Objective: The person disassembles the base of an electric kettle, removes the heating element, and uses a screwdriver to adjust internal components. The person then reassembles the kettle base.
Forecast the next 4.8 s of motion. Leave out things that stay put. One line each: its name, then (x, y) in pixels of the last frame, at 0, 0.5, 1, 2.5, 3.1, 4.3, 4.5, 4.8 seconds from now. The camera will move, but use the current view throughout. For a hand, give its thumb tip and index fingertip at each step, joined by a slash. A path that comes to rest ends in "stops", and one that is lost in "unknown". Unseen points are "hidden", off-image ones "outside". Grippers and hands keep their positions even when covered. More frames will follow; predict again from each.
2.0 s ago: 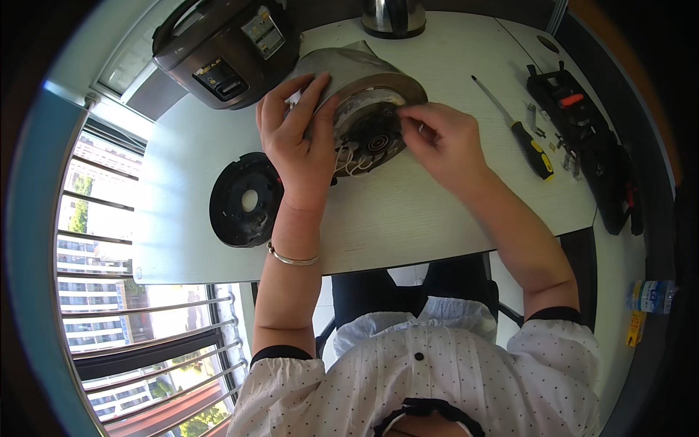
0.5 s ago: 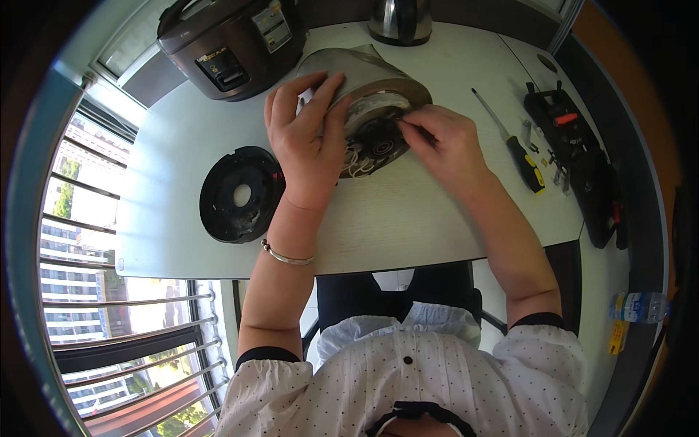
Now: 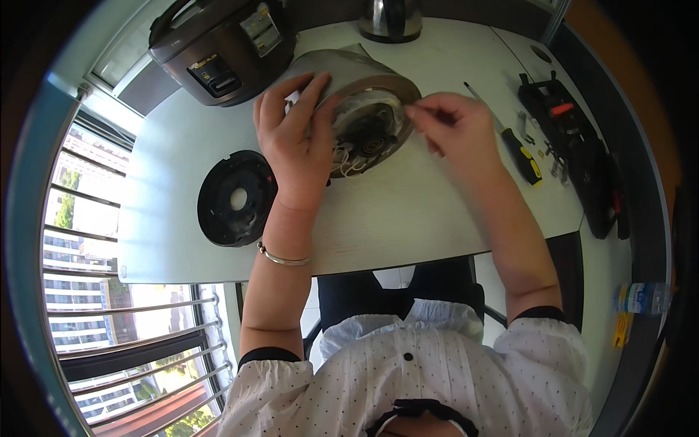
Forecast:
black thermostat connector with white wires: (368, 141) (368, 141) (368, 141) (358, 134) (353, 137) (347, 136) (347, 139) (352, 140)
small metal screw: (405, 107) (455, 116) (454, 116) hidden hidden hidden hidden hidden
left hand: (327, 101)/(327, 79) (324, 99)/(327, 77) (325, 98)/(327, 77) (360, 160)/(348, 137) (352, 162)/(335, 140) (336, 166)/(321, 139) (321, 167)/(298, 141) (312, 155)/(288, 130)
right hand: (410, 114)/(414, 117) (459, 115)/(462, 118) (459, 113)/(463, 113) (408, 118)/(420, 125) (408, 117)/(419, 122) (406, 118)/(416, 120) (407, 119)/(420, 118) (385, 145)/(403, 123)

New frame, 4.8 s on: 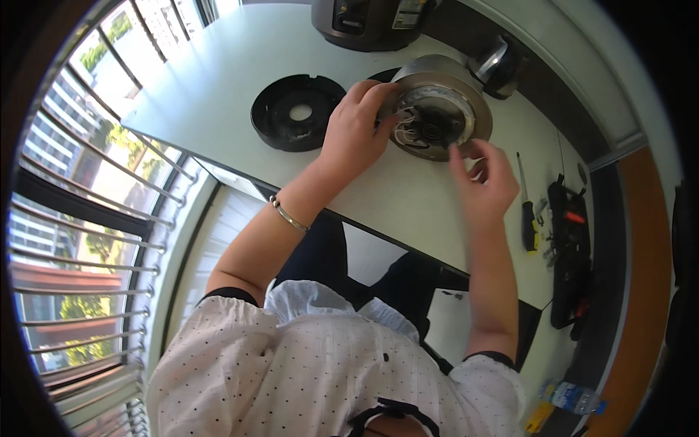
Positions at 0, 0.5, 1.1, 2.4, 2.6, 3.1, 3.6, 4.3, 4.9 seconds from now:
stainless steel electric kettle with open base: (437, 106) (434, 104) (437, 105) (458, 100) (456, 99) (458, 99) (457, 100) stops
black thermostat connector with white wires: (431, 128) (439, 126) (440, 125) (469, 115) (467, 114) (468, 112) (467, 113) stops
left hand: (393, 118)/(394, 87) (400, 109)/(396, 99) (395, 106)/(385, 85) (433, 77)/(425, 65) (431, 72)/(425, 64) (430, 71)/(424, 63) (427, 74)/(422, 60) (425, 79)/(422, 62) (426, 85)/(422, 66)
right hand: (450, 148)/(473, 142) (434, 145)/(451, 137) (445, 136)/(450, 136) (476, 117)/(470, 128) (476, 116)/(469, 126) (477, 112)/(471, 125) (476, 113)/(470, 127) (472, 114)/(469, 132) (471, 121)/(471, 135)

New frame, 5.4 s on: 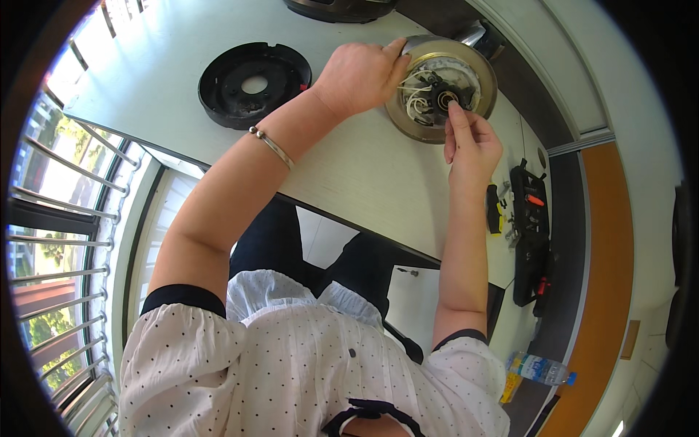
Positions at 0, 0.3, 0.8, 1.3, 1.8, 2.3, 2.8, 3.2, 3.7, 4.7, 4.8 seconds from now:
stainless steel electric kettle with open base: (441, 88) (438, 87) (433, 90) (432, 93) (432, 94) (434, 94) (432, 93) (430, 91) (432, 91) (428, 86) (427, 84)
black thermostat connector with white wires: (446, 98) (440, 95) (428, 99) (412, 101) (413, 100) (407, 91) (409, 90) (411, 95) (408, 92) (376, 78) (370, 76)
left hand: (403, 60)/(401, 43) (398, 57)/(395, 41) (427, 121)/(433, 44) (408, 121)/(431, 64) (403, 116)/(428, 62) (392, 115)/(424, 51) (391, 116)/(423, 47) (405, 117)/(424, 45) (404, 113)/(419, 45) (380, 89)/(401, 41) (379, 90)/(394, 36)
right hand: (454, 104)/(450, 114) (442, 108)/(444, 111) (433, 113)/(434, 114) (423, 122)/(417, 124) (425, 117)/(416, 125) (459, 116)/(490, 110) (464, 112)/(467, 107) (456, 116)/(466, 106) (463, 117)/(469, 114) (426, 126)/(452, 115) (425, 127)/(454, 114)

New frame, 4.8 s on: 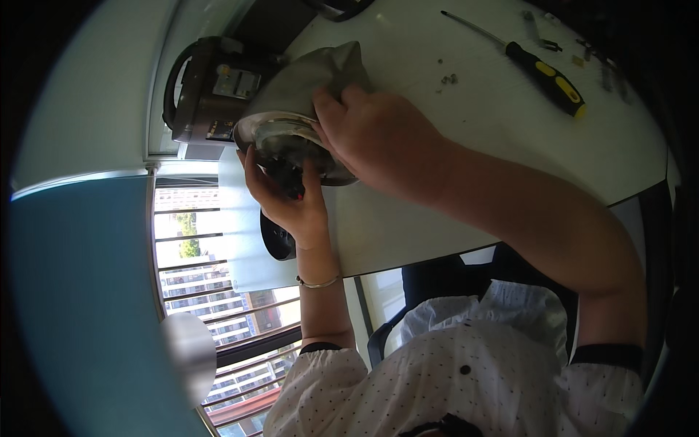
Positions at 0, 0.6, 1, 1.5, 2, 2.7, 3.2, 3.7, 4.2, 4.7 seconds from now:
stainless steel electric kettle with open base: (300, 120) (300, 132) (316, 115) (324, 90) (327, 87) (319, 92) (306, 99) (290, 100) (282, 100) (291, 104)
black thermostat connector with white wires: (283, 175) (306, 158) (311, 140) (299, 121) (302, 116) (297, 113) (280, 109) (259, 107) (251, 109) (261, 113)
left hand: (306, 159)/(247, 149) (344, 165)/(247, 156) (342, 155)/(249, 142) (303, 151)/(267, 143) (298, 150)/(273, 142) (286, 144)/(249, 127) (311, 124)/(244, 97) (279, 123)/(241, 107) (262, 127)/(233, 100) (300, 121)/(236, 101)
right hand: (347, 140)/(335, 101) (334, 112)/(335, 93) (359, 55)/(354, 42) (374, 19)/(379, 20) (374, 18)/(382, 19) (369, 27)/(375, 29) (351, 36)/(360, 40) (321, 59)/(322, 32) (312, 82)/(316, 51) (323, 51)/(331, 55)

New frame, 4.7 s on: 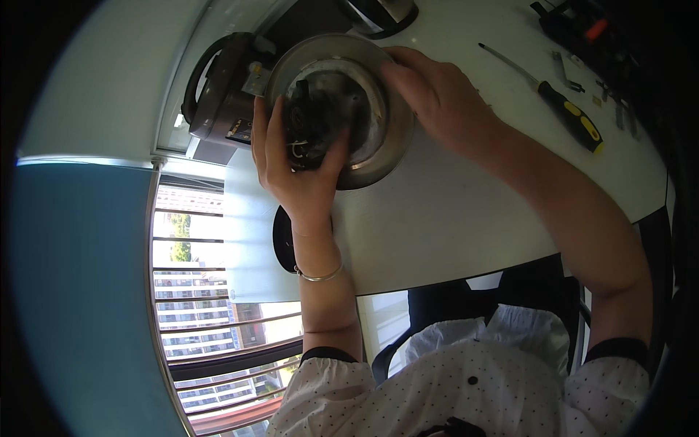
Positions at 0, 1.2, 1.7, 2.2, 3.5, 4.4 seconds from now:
stainless steel electric kettle with open base: (339, 111) (336, 123) (331, 123) (324, 120) (337, 122) (339, 118)
black thermostat connector with white wires: (305, 116) (277, 142) (270, 143) (257, 147) (274, 132) (281, 121)
left hand: (343, 131)/(282, 98) (297, 135)/(246, 117) (286, 138)/(247, 126) (276, 152)/(246, 143) (266, 153)/(255, 125) (293, 150)/(269, 129)
right hand: (385, 65)/(383, 71) (357, 96)/(384, 102) (358, 106)/(369, 112) (352, 115)/(384, 114) (371, 90)/(381, 72) (374, 77)/(390, 84)

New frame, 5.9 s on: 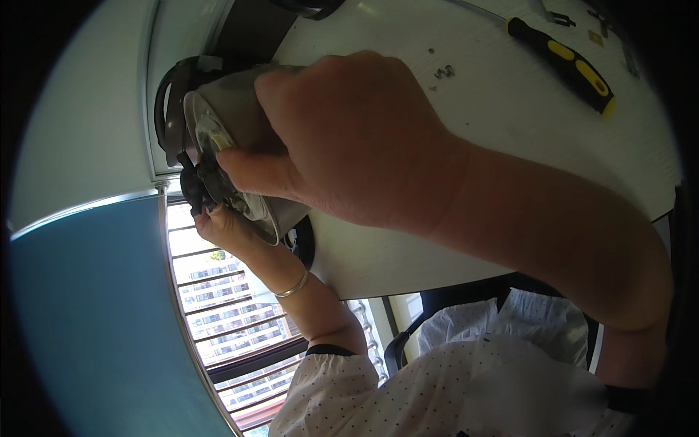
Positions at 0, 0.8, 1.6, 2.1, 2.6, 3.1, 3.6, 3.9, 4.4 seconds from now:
stainless steel electric kettle with open base: (246, 147) (253, 150) (244, 198) (250, 208) (223, 217) (235, 187) (234, 194) (233, 190) (232, 188)
black thermostat connector with white wires: (194, 186) (205, 190) (231, 160) (216, 186) (197, 156) (197, 129) stops
left hand: (201, 190)/(203, 180) (227, 186)/(213, 173) (234, 189)/(228, 177) (235, 186)/(221, 174) (236, 296)/(220, 244) (264, 234)/(235, 235) (247, 238)/(225, 238) (251, 238)/(229, 238) (251, 229)/(228, 235)
right hand: (250, 155)/(309, 149) (248, 178)/(302, 147) (235, 190)/(155, 168) (228, 207)/(184, 204) (219, 163)/(182, 146) (212, 138)/(184, 116) (210, 137)/(181, 127) (208, 137)/(186, 121) (201, 135)/(189, 113)

